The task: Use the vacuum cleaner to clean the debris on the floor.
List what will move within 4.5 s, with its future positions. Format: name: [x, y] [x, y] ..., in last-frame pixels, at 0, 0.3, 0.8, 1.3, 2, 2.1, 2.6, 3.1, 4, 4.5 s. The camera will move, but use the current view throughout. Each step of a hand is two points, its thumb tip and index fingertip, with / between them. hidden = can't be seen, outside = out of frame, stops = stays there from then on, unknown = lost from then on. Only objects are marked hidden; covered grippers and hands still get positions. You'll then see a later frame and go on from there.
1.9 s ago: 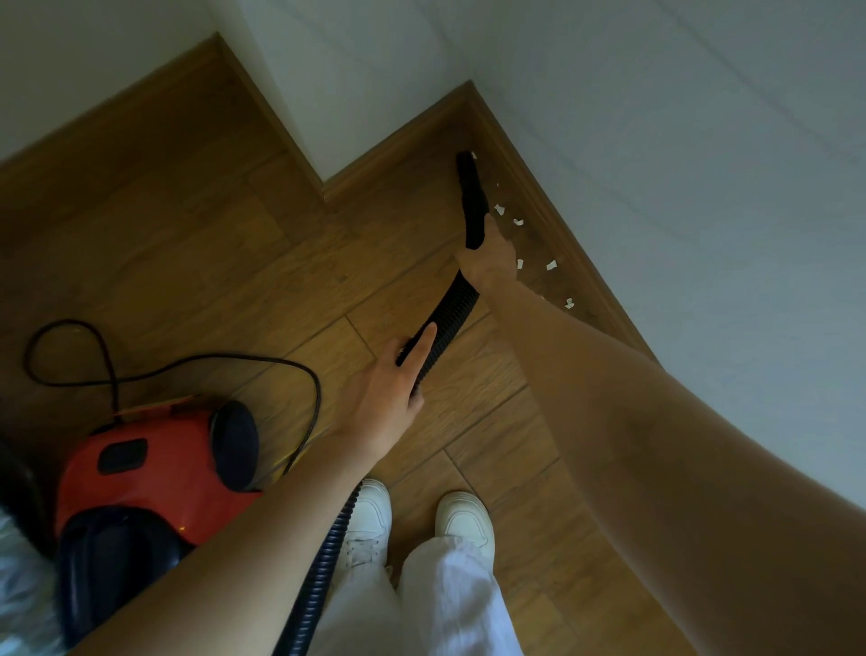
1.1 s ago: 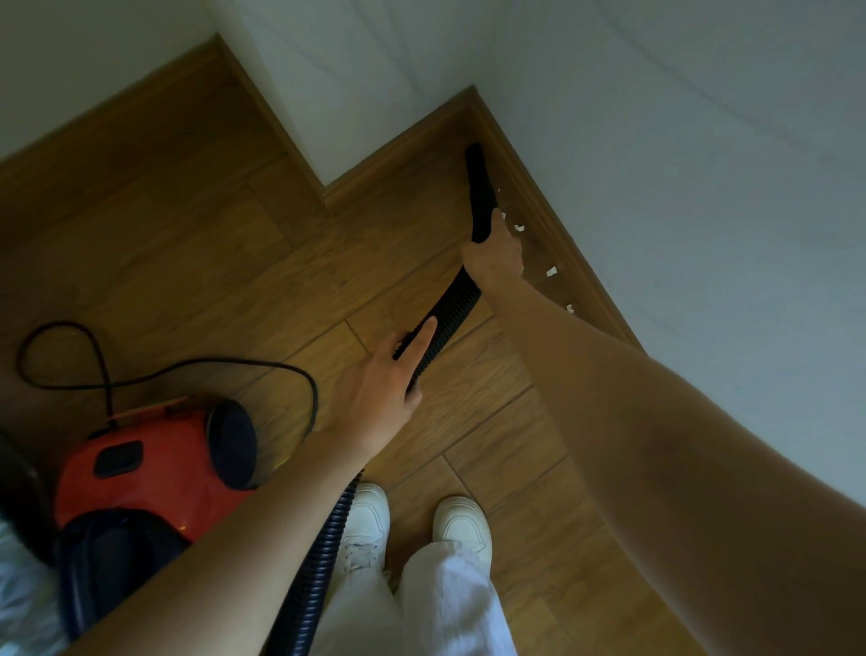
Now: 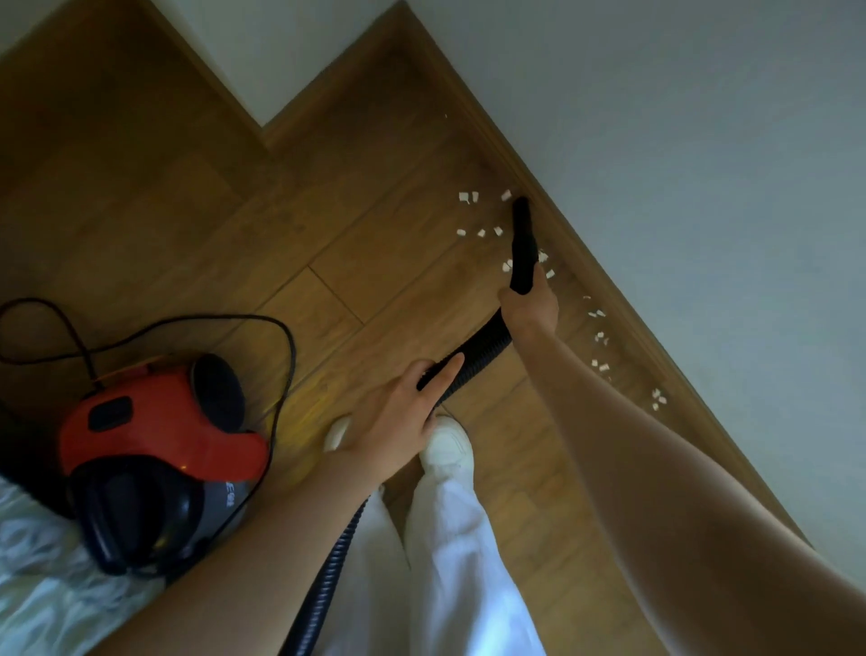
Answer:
black vacuum hose with nozzle: [489, 339] [526, 386] [540, 385] [450, 280] [454, 269] [460, 278] [541, 378] [639, 515] [714, 630] [744, 650]
left hand: [430, 409]/[453, 350] [460, 448]/[503, 396] [484, 449]/[519, 397] [405, 360]/[423, 295] [410, 336]/[421, 276] [416, 348]/[429, 289] [484, 449]/[528, 400] [573, 580]/[633, 552] outside outside
right hand: [506, 294]/[539, 260] [547, 343]/[576, 318] [555, 337]/[584, 310] [466, 225]/[492, 190] [466, 216]/[492, 185] [473, 222]/[504, 193] [561, 328]/[586, 299] [650, 464]/[659, 442] [733, 586]/[726, 577] [761, 608]/[760, 601]

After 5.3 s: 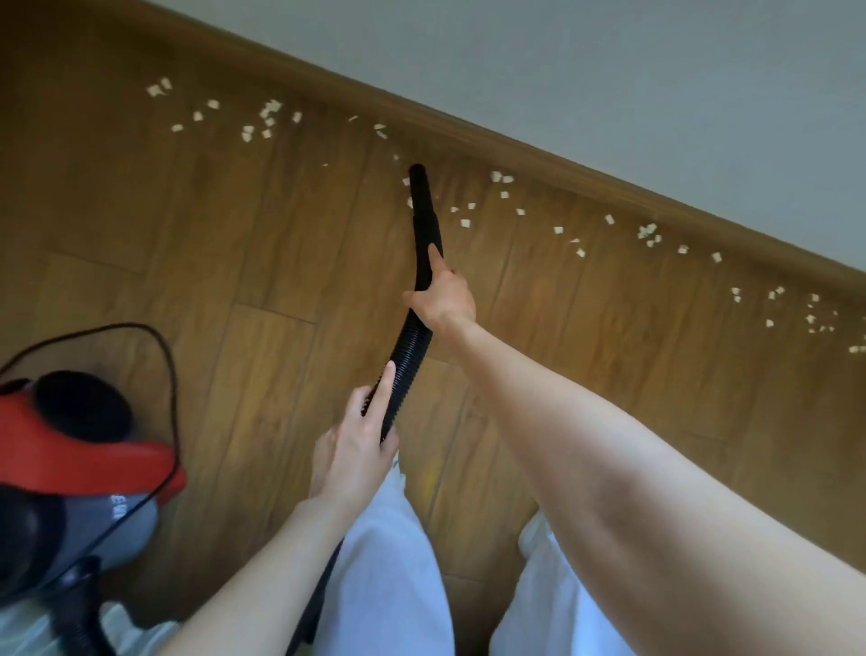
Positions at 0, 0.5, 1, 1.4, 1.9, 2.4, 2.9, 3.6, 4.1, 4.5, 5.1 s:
black vacuum hose with nozzle: [413, 341] [355, 280] [429, 298] [288, 269] [163, 231] [227, 215] [391, 277] [614, 373] [767, 410] [815, 425] [669, 381]
red and black canister vacuum cleaner: [65, 487] [65, 487] [65, 487] [65, 487] [65, 487] [65, 487] [65, 487] [65, 487] [592, 461] [684, 496] [471, 512]
left hand: [388, 429]/[382, 361] [344, 360]/[323, 291] [391, 372]/[390, 301] [281, 348]/[245, 275] [165, 297]/[110, 235] [224, 289]/[181, 219] [363, 358]/[362, 284] [588, 430]/[615, 378] [723, 464]/[772, 427] [802, 481]/[839, 438] [669, 457]/[686, 391]
right hand: [409, 292]/[437, 242] [364, 224]/[378, 177] [442, 249]/[470, 211] [293, 212]/[300, 160] [153, 178]/[143, 122] [221, 169]/[219, 115] [399, 232]/[415, 186] [621, 323]/[639, 300] [770, 365]/[781, 355] [805, 375]/[817, 358] [655, 328]/[662, 288]

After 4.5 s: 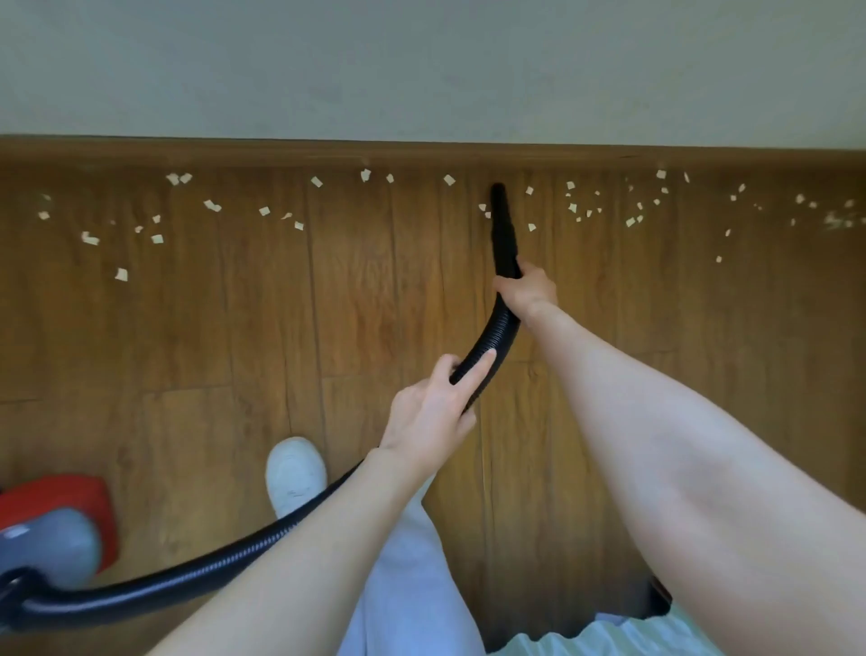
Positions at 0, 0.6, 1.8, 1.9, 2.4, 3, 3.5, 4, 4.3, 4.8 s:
black vacuum hose with nozzle: [498, 333] [303, 348] [686, 338] [699, 332] [644, 332] [666, 307] [797, 303] [848, 285] [817, 281] [755, 291]
red and black canister vacuum cleaner: [43, 530] outside [486, 463] [504, 456] [424, 487] [424, 487] [662, 403] [754, 399] [318, 453] [318, 453]
left hand: [461, 403]/[483, 345] [290, 435]/[270, 362] [672, 388]/[695, 340] [688, 383]/[708, 336] [659, 400]/[656, 338] [677, 374]/[682, 311] [789, 365]/[817, 315] [865, 349]/outside [850, 344]/[855, 285] [800, 359]/[790, 298]
right hand: [497, 280]/[521, 255] [297, 293]/[308, 245] [681, 289]/[696, 272] [689, 285]/[705, 268] [611, 281]/[613, 248] [643, 257]/[649, 226] [779, 257]/[780, 237] [813, 240]/[809, 217] [775, 237]/[762, 208] [710, 247]/[695, 213]

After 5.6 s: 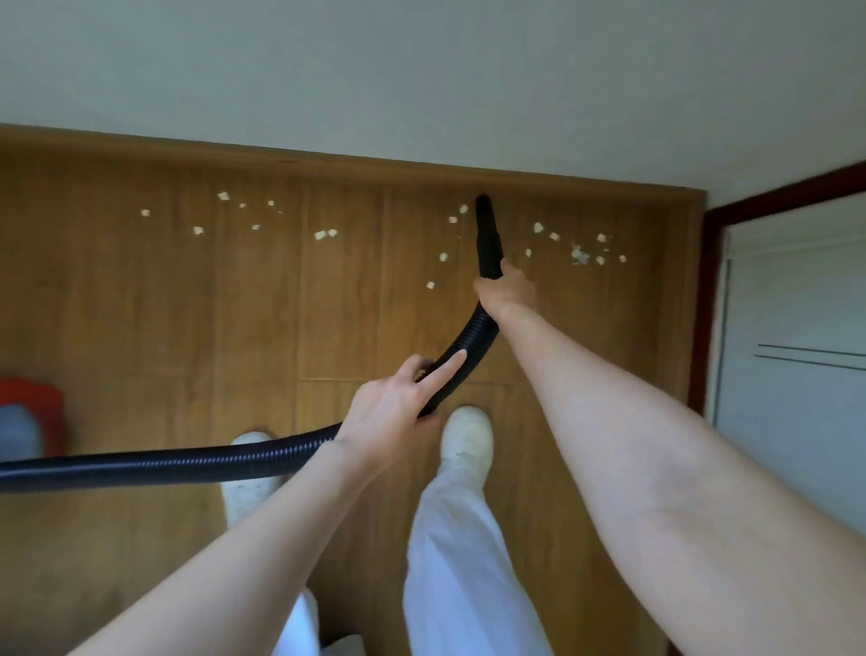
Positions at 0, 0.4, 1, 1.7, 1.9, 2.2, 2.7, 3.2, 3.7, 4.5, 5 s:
black vacuum hose with nozzle: [475, 337] [618, 365] [539, 365] [436, 397] [510, 398] [606, 392] [643, 389] [545, 423] [417, 475] [455, 510] [467, 488]
red and black canister vacuum cleaner: [24, 419] [217, 419] [89, 457] stops
left hand: [431, 408]/[458, 348] [589, 417]/[616, 364] [529, 439]/[532, 368] [415, 481]/[418, 403] [479, 474]/[493, 402] [573, 447]/[599, 391] [618, 443]/[644, 389] [534, 503]/[540, 432] [397, 564]/[399, 487] [421, 598]/[434, 521] [439, 567]/[453, 494]
right hand: [484, 279]/[503, 257] [618, 313]/[633, 296] [522, 304]/[533, 272] [431, 334]/[440, 293] [508, 338]/[524, 302] [606, 339]/[627, 314] [634, 339]/[655, 316] [528, 364]/[540, 326] [416, 400]/[426, 356] [464, 429]/[489, 394] [471, 416]/[491, 379]

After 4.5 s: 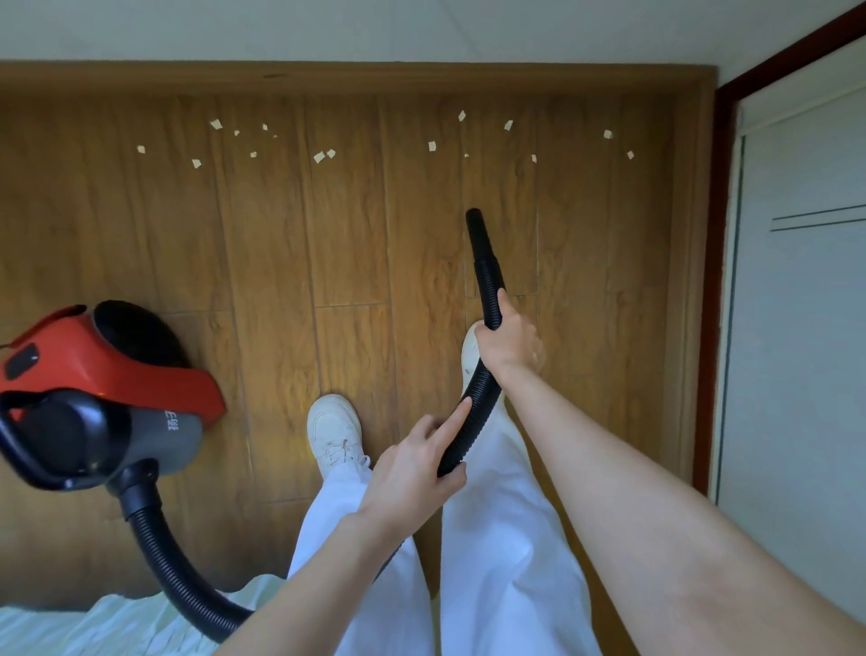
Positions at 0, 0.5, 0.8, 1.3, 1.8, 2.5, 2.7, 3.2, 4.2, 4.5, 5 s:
black vacuum hose with nozzle: [483, 387] [492, 368] [465, 340] [546, 305] [664, 276] [554, 243] [510, 242] [546, 255] [615, 290] [560, 289] [462, 285]
left hand: [459, 456]/[465, 387] [473, 431]/[480, 365] [457, 404]/[458, 337] [524, 362]/[539, 300] [640, 316]/[667, 264] [555, 301]/[555, 235] [516, 299]/[503, 233] [536, 312]/[538, 247] [595, 343]/[613, 284] [549, 350]/[554, 283] [462, 347]/[447, 281]
right hand: [485, 320]/[506, 287] [490, 309]/[507, 274] [458, 281]/[469, 243] [544, 252]/[559, 220] [665, 231]/[687, 210] [535, 191]/[541, 157] [490, 192]/[493, 154] [534, 203]/[545, 166] [607, 240]/[627, 213] [544, 239]/[557, 203] [450, 231]/[450, 190]

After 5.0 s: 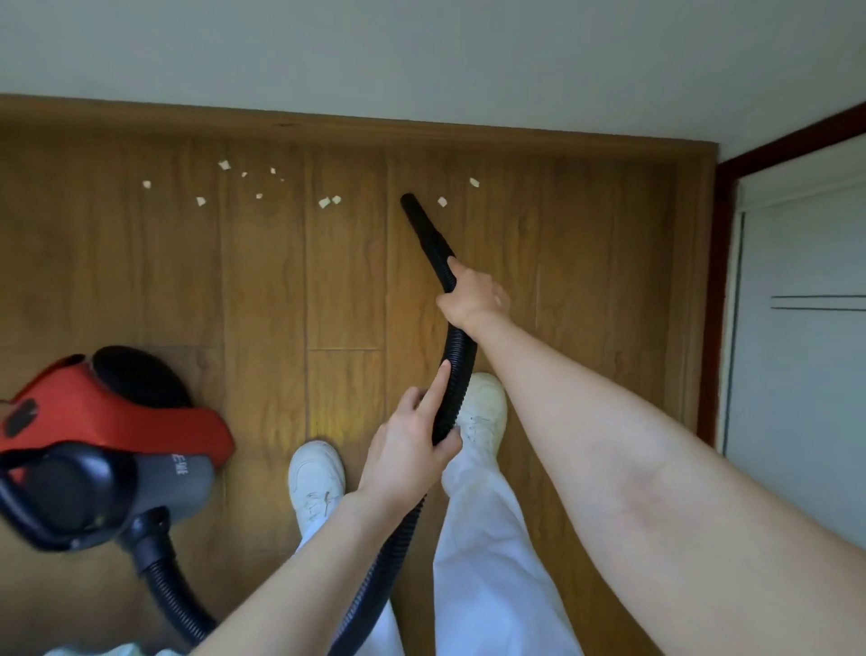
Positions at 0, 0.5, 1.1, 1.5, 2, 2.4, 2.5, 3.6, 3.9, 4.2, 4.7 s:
black vacuum hose with nozzle: [460, 352] [547, 331] [492, 338] [396, 341] [477, 330] [525, 347] [524, 346] [270, 372] [142, 376] [125, 348] [302, 345]
red and black canister vacuum cleaner: [106, 448] [106, 448] [106, 448] [106, 448] [106, 448] [106, 448] [106, 448] [88, 466] [72, 477] [52, 478] [52, 478]
left hand: [456, 421]/[444, 352] [520, 393]/[530, 327] [475, 404]/[474, 338] [378, 410]/[368, 340] [453, 397]/[453, 330] [497, 411]/[504, 349] [496, 410]/[504, 348] [233, 452]/[220, 377] [103, 466]/[74, 392] [81, 427]/[51, 353] [237, 411]/[249, 339]
right hand: [451, 292]/[454, 250] [550, 278]/[564, 244] [486, 281]/[498, 243] [396, 282]/[399, 239] [476, 280]/[487, 240] [521, 295]/[537, 260] [521, 294]/[537, 259] [277, 311]/[283, 265] [151, 317]/[154, 270] [139, 287]/[144, 241] [321, 291]/[342, 251]

